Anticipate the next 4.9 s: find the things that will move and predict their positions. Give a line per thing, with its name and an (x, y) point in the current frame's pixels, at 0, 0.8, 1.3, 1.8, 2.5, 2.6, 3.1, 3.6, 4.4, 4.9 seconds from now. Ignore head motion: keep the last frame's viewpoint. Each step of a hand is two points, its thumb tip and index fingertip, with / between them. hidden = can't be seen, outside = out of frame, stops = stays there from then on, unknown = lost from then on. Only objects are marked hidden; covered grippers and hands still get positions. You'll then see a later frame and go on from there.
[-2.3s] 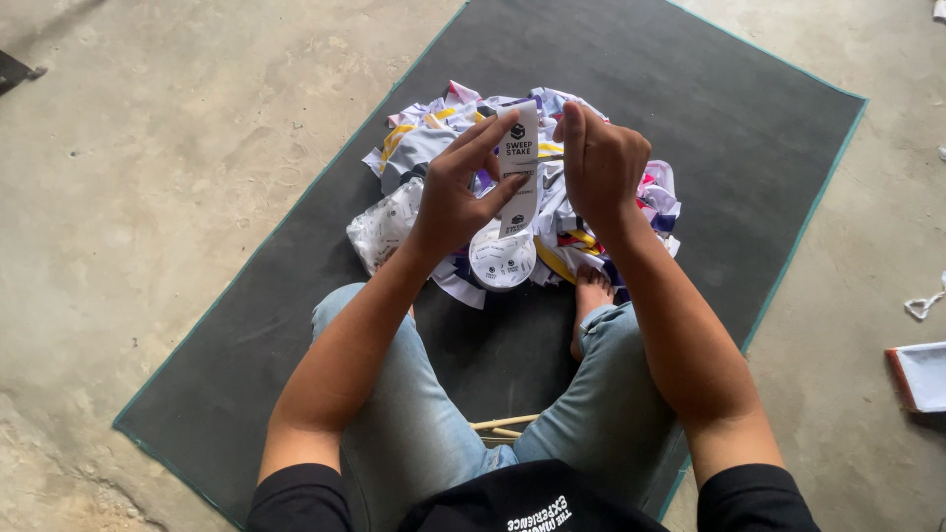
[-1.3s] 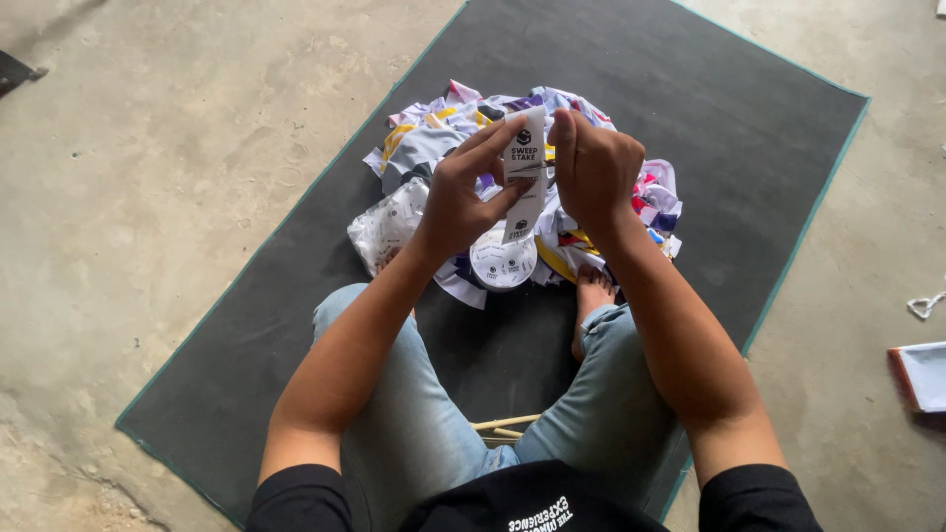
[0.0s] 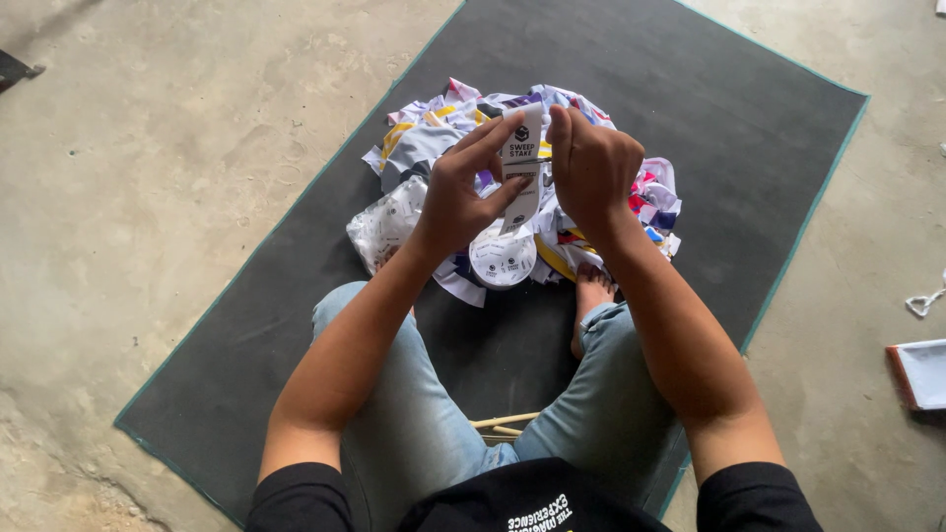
black thread snips: (541, 161) (538, 215) (536, 239) hidden hidden hidden hidden (534, 115) (553, 160) (555, 168)
long white printed label ribbon: (522, 145) (496, 123) (482, 118) (434, 115) (331, 75) (362, 84) (454, 183) (492, 125) (525, 163) (522, 167)
single white printed label: (519, 201) (508, 188) (515, 205) (508, 228) (505, 259) (502, 260) (504, 253) hidden hidden hidden
left hand: (524, 179)/(516, 113) (508, 161)/(489, 98) (489, 146)/(469, 90) (462, 134)/(419, 81) (407, 127)/(344, 72) (422, 136)/(375, 82) (453, 134)/(458, 116) (481, 136)/(495, 115) (517, 193)/(503, 137) (523, 193)/(509, 128)
right hand: (558, 110)/(559, 146) (529, 167)/(531, 187) (533, 218)/(535, 218) (533, 238)/(543, 240) (530, 275)/(529, 259) (523, 277)/(525, 280) (511, 263)/(515, 267) (525, 80)/(501, 81) (532, 126)/(512, 132) (528, 132)/(511, 139)

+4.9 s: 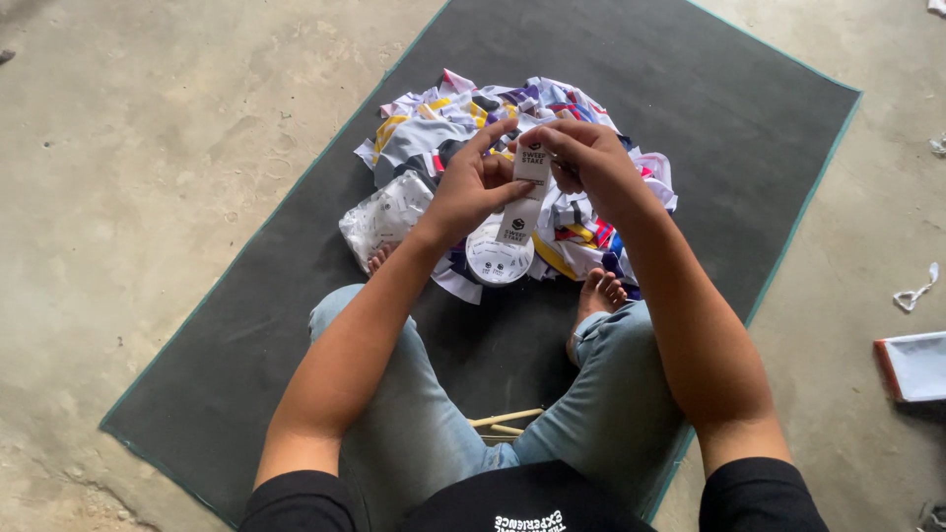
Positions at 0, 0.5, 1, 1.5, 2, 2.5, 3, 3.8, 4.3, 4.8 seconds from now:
black thread snips: (568, 167) (579, 160) (573, 169) (590, 158) (575, 175) (558, 179) (585, 159) (570, 165) (560, 169) (559, 170)
long white printed label ribbon: (532, 166) (542, 174) (547, 195) (529, 170) (528, 169) (533, 160) (525, 155) (528, 166) (535, 169) (535, 172)
left hand: (532, 192)/(517, 124) (544, 196)/(555, 160) (553, 213)/(568, 173) (530, 187)/(542, 138) (546, 191)/(552, 150) (548, 189)/(554, 168) (533, 169)/(545, 148) (533, 181)/(543, 133) (541, 186)/(552, 140) (541, 183)/(552, 138)
right hand: (541, 129)/(521, 136) (556, 121)/(540, 134) (558, 135)/(545, 153) (600, 109)/(580, 137) (582, 117)/(563, 148) (558, 129)/(545, 162) (601, 104)/(572, 128) (589, 102)/(573, 154) (572, 106)/(559, 167) (572, 107)/(558, 167)

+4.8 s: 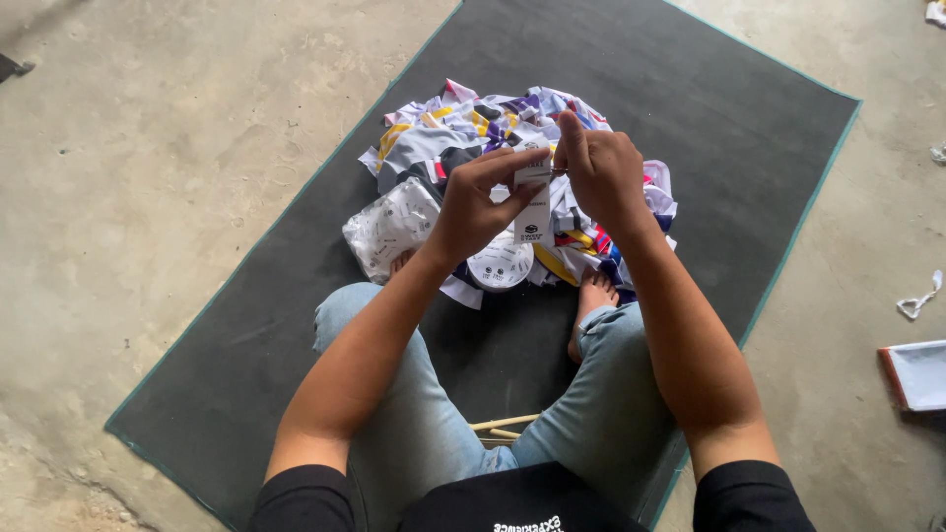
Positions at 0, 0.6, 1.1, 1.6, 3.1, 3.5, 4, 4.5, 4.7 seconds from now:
black thread snips: (556, 173) (555, 173) (554, 174) (555, 174) (542, 170) (542, 170) (544, 171) (542, 235) (535, 262)
long white printed label ribbon: (532, 174) (531, 173) (531, 172) (530, 172) (526, 168) (526, 166) (525, 161) (502, 151) (493, 148)
single white printed label: hidden hidden hidden hidden (528, 209) (528, 209) (526, 209) (512, 193) (506, 231)
left hand: (538, 185)/(548, 141) (537, 187)/(546, 142) (536, 184)/(546, 138) (536, 187)/(545, 141) (534, 186)/(541, 142) (534, 187)/(541, 143) (534, 187)/(540, 139) (516, 161)/(512, 125) (506, 165)/(508, 138)
right hand: (567, 112)/(556, 171) (565, 112)/(554, 170) (563, 114)/(555, 170) (562, 114)/(557, 172) (554, 118)/(561, 176) (554, 116)/(564, 178) (560, 114)/(563, 172) (518, 209)/(516, 210) (517, 248)/(514, 246)

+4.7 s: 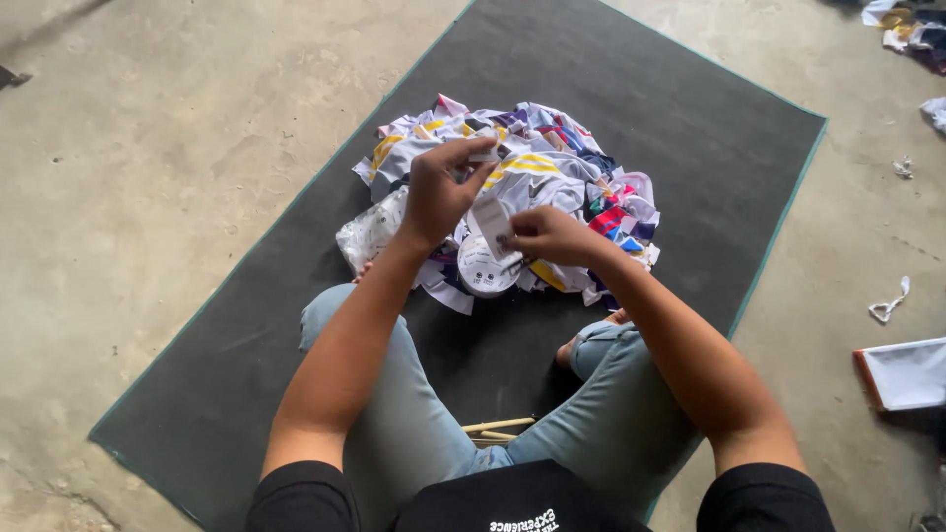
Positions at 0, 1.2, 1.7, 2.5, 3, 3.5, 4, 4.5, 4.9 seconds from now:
black thread snips: (523, 259) hidden hidden (533, 181) (542, 172) (543, 227) (548, 209) (553, 194) (562, 182)
long white printed label ribbon: (482, 148) (473, 149) (497, 138) (531, 152) (532, 140) (518, 144) (513, 155) (525, 159) (516, 160)
single white printed label: (495, 229) (490, 258) hidden hidden hidden hidden hidden hidden hidden
left hand: (494, 164)/(496, 139) (472, 162)/(471, 163) (506, 142)/(501, 149) (529, 157)/(531, 155) (500, 123)/(508, 121) (517, 142)/(511, 104) (515, 152)/(517, 104) (527, 170)/(529, 109) (516, 169)/(523, 120)
right hand: (506, 245)/(502, 244) (507, 264)/(512, 259) (483, 199)/(491, 172) (536, 159)/(540, 125) (552, 132)/(541, 123) (538, 182)/(521, 166) (529, 167)/(541, 155) (531, 164)/(550, 157) (550, 138)/(550, 160)

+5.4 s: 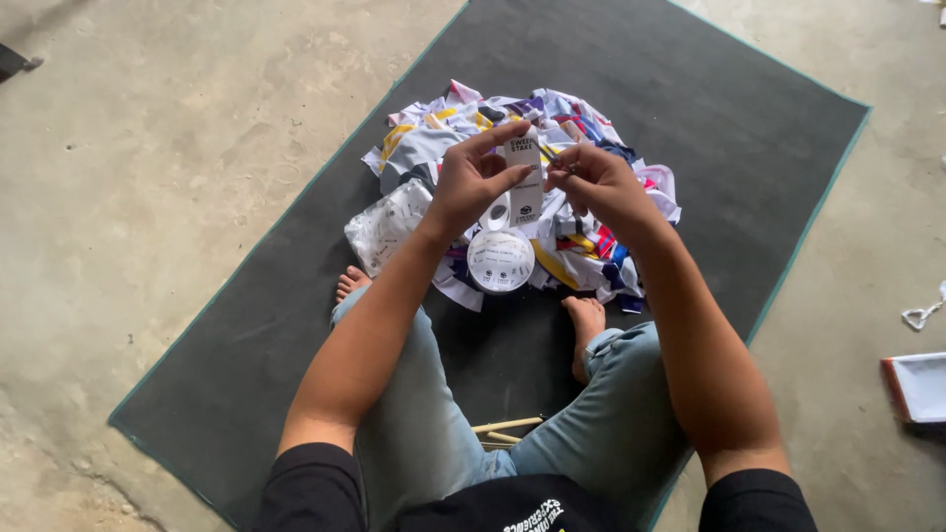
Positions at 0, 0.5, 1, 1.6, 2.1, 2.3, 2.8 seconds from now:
black thread snips: (562, 173) (560, 157) (523, 132) (538, 153) (614, 141) (617, 138) (623, 136)
long white printed label ribbon: (523, 160) (523, 160) (495, 169) (518, 199) (523, 169) (520, 165) (526, 159)
left hand: (528, 171)/(527, 121) (536, 170)/(543, 146) (514, 136)/(509, 137) (541, 162)/(543, 149) (532, 157)/(538, 136) (526, 154)/(535, 130) (537, 177)/(531, 115)
right hand: (550, 175)/(549, 168) (546, 167)/(543, 170) (548, 179)/(570, 130) (584, 145)/(551, 112) (616, 126)/(606, 111) stops

